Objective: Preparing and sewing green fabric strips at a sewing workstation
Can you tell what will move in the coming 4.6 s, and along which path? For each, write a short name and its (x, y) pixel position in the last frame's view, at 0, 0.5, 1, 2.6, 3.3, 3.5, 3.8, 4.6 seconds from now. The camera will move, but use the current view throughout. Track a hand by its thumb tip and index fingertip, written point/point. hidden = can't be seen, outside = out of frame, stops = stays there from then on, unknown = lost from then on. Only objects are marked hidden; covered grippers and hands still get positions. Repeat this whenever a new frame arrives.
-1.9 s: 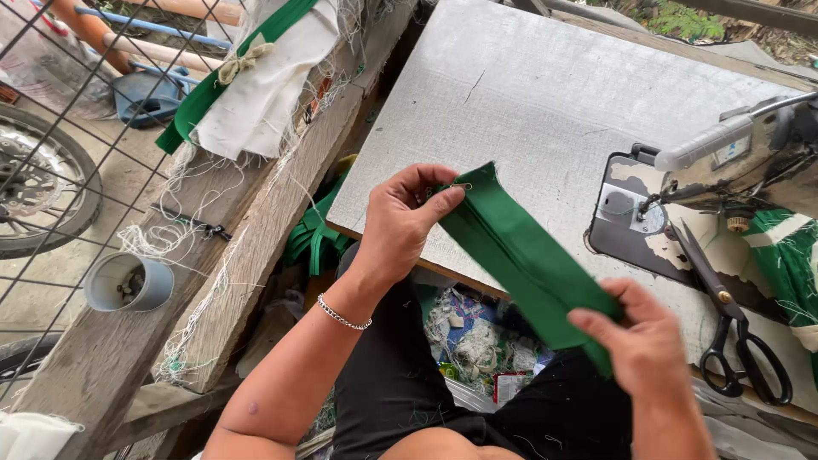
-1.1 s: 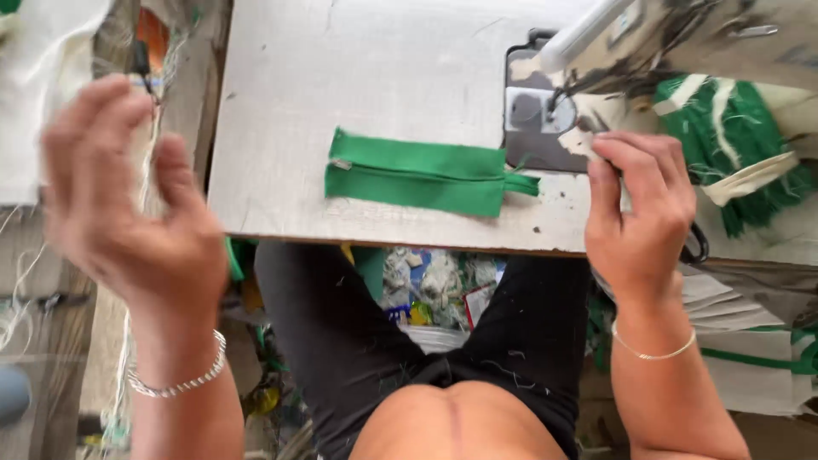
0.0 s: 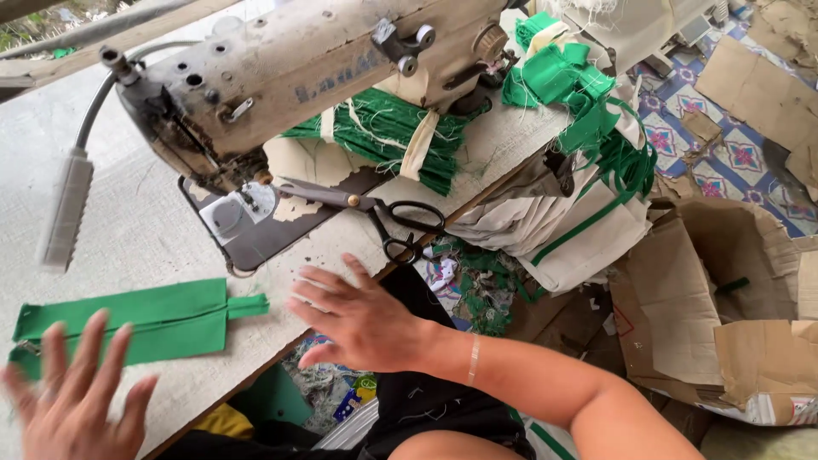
green fabric zipper panel: (128, 325) (128, 325) (128, 325) (35, 343) (74, 277) stops
small green fabric piece: hidden hidden hidden (289, 243) hidden hidden hidden (234, 322)
right hand: (309, 354)/(297, 301) (518, 104)/(521, 91) (548, 79)/(542, 83) (312, 240)/(294, 232) unknown

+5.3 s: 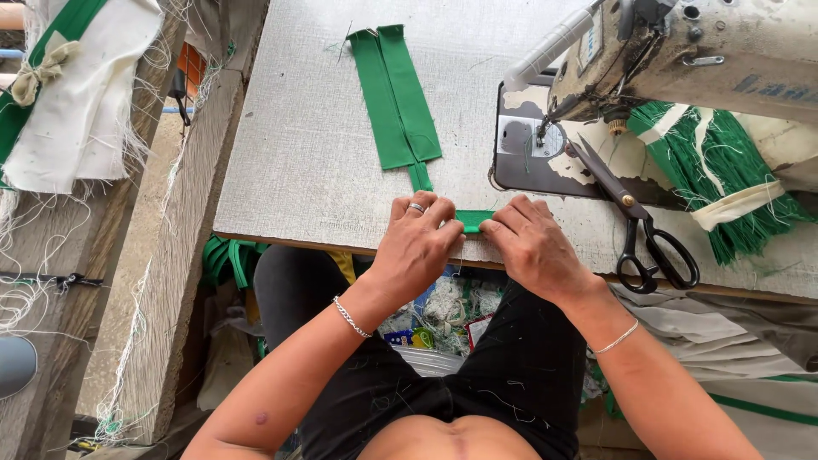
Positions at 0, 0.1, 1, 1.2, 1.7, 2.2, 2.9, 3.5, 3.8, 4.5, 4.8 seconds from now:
small green fabric piece: (473, 221) (473, 221) (473, 221) (473, 220) (482, 208) (499, 217) (468, 245) (497, 247) (485, 260) (483, 252) (489, 238)
left hand: (460, 235)/(454, 236) (456, 231)/(456, 231) (458, 233)/(459, 196) (460, 232)/(461, 208) (485, 223)/(458, 181) (464, 226)/(462, 225) (443, 258)/(453, 249) (482, 243)/(486, 238) (490, 243)/(485, 237) (478, 242)/(487, 232) (488, 220)/(496, 211)
right hand: (486, 229)/(485, 229) (487, 228)/(486, 231) (471, 229)/(479, 214) (471, 228)/(484, 217) (495, 217)/(492, 210) (507, 213)/(508, 204) (479, 240)/(480, 230) (507, 238)/(507, 229) (499, 242)/(499, 236) (498, 245)/(493, 239) (509, 244)/(504, 230)

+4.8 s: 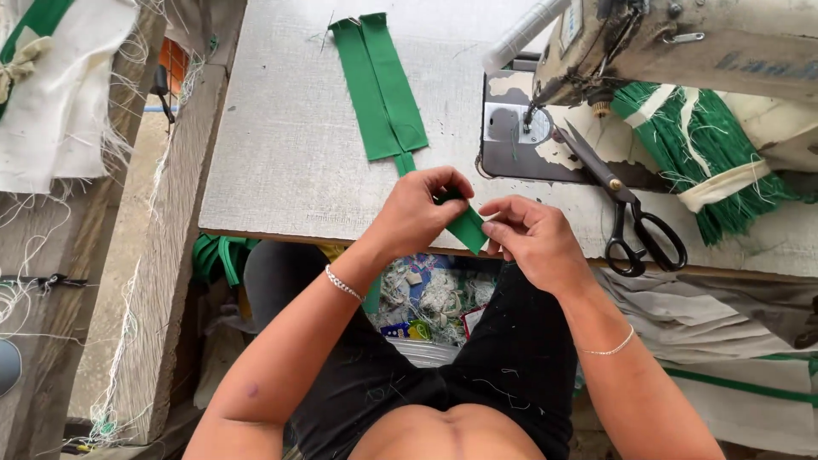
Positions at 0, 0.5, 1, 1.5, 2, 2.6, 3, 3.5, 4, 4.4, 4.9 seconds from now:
small green fabric piece: (465, 224) (470, 229) (493, 214) (496, 216) (495, 213) (490, 214) (492, 216) (515, 164) (517, 155) stops
left hand: (464, 205)/(472, 195) (470, 211)/(476, 202) (502, 206)/(503, 203) (489, 234)/(501, 211) (494, 236)/(501, 226) (488, 236)/(495, 228) (476, 240)/(491, 233) (505, 186)/(521, 177) (505, 179)/(522, 163) (505, 181)/(520, 165) (504, 175)/(526, 160)
right hand: (486, 229)/(481, 215) (495, 227)/(485, 213) (500, 234)/(506, 228) (503, 219)/(509, 205) (497, 223)/(504, 199) (496, 229)/(500, 205) (502, 224)/(502, 205) (517, 175)/(518, 155) (527, 165)/(525, 144) (529, 167)/(526, 148) (531, 175)/(531, 154)

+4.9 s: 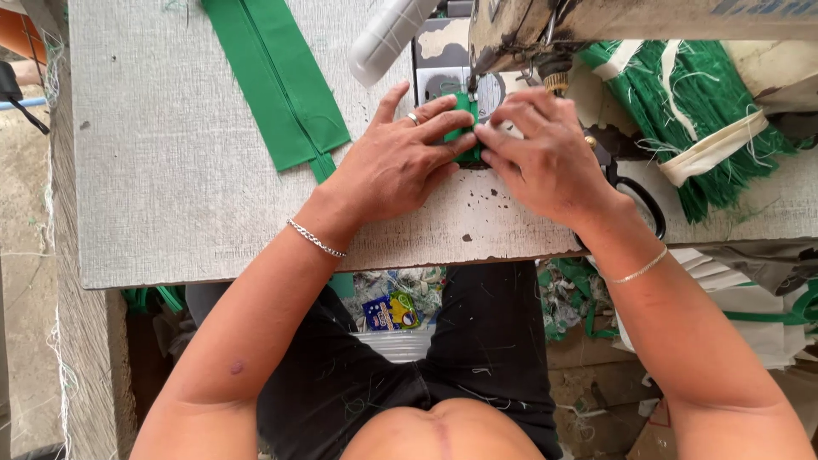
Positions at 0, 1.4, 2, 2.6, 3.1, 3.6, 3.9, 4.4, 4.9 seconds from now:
small green fabric piece: (465, 128) (453, 78) (450, 65) (465, 177) (450, 161) (448, 167) (440, 195) (441, 199) (445, 203)
left hand: (450, 161)/(476, 138) (451, 147)/(464, 117) (415, 70)/(462, 59) (466, 221)/(457, 197) (414, 183)/(443, 175) (444, 190)/(432, 177) (423, 227)/(422, 214) (421, 210)/(430, 204) (424, 210)/(423, 209)
right hand: (484, 154)/(480, 129) (510, 135)/(484, 117) (529, 269)/(529, 255) (472, 201)/(475, 183) (462, 189)/(449, 167) (471, 167)/(454, 153) (463, 201)/(445, 191) (454, 213)/(446, 194) (454, 206)/(446, 185)

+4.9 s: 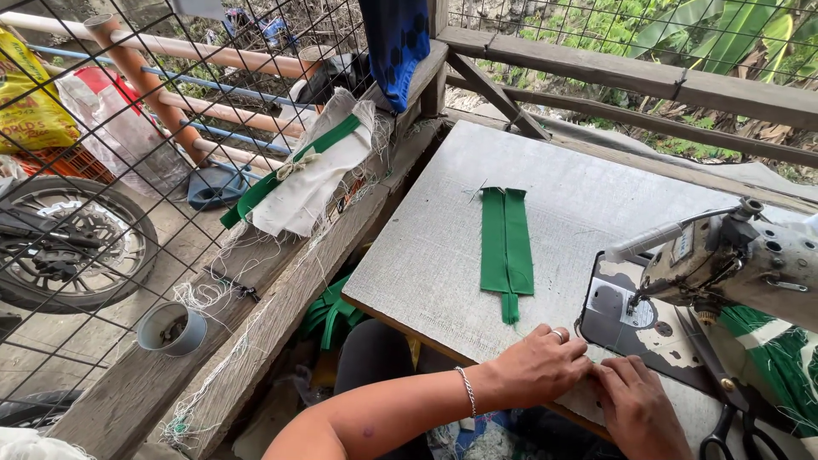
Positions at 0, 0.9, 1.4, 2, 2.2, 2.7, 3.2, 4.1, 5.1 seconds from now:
small green fabric piece: (590, 372) (602, 374) (608, 379) (606, 383) (613, 367) (621, 340) (625, 339) (617, 366) (616, 340)
left hand: (574, 367)/(572, 366) (581, 390)/(599, 379) (600, 403)/(602, 384) (601, 370)/(613, 346) (613, 369)/(608, 341) (609, 322)/(615, 292) (618, 356)/(622, 337) (604, 372)/(611, 357) (614, 354)/(625, 342)
right hand: (593, 382)/(591, 363) (640, 385)/(619, 366) (610, 386)/(611, 372) (610, 385)/(614, 373) (613, 370)/(619, 363) (623, 343)/(625, 331) (627, 347)/(625, 329) (626, 361)/(635, 359) (627, 346)/(625, 336)

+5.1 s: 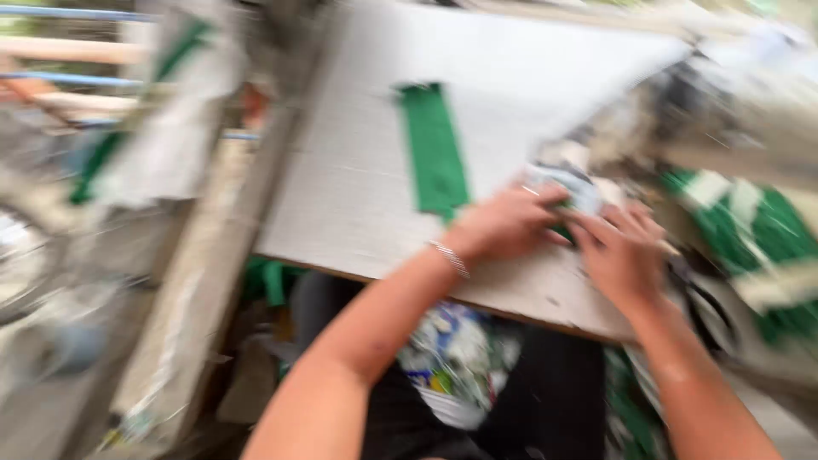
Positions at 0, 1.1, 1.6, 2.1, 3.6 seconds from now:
small green fabric piece: (564, 225) (564, 204) (565, 198) (569, 165) (465, 264)
black-handled tailor scissors: (684, 281) (684, 281) (684, 281) (684, 281) (545, 344)
left hand: (562, 240)/(572, 225) (560, 248)/(565, 226) (560, 247)/(559, 231) (559, 210)/(570, 197) (445, 286)/(453, 266)
right hand: (575, 228)/(572, 219) (594, 246)/(570, 235) (595, 244)/(571, 232) (639, 263)/(635, 247) (574, 399)/(568, 357)

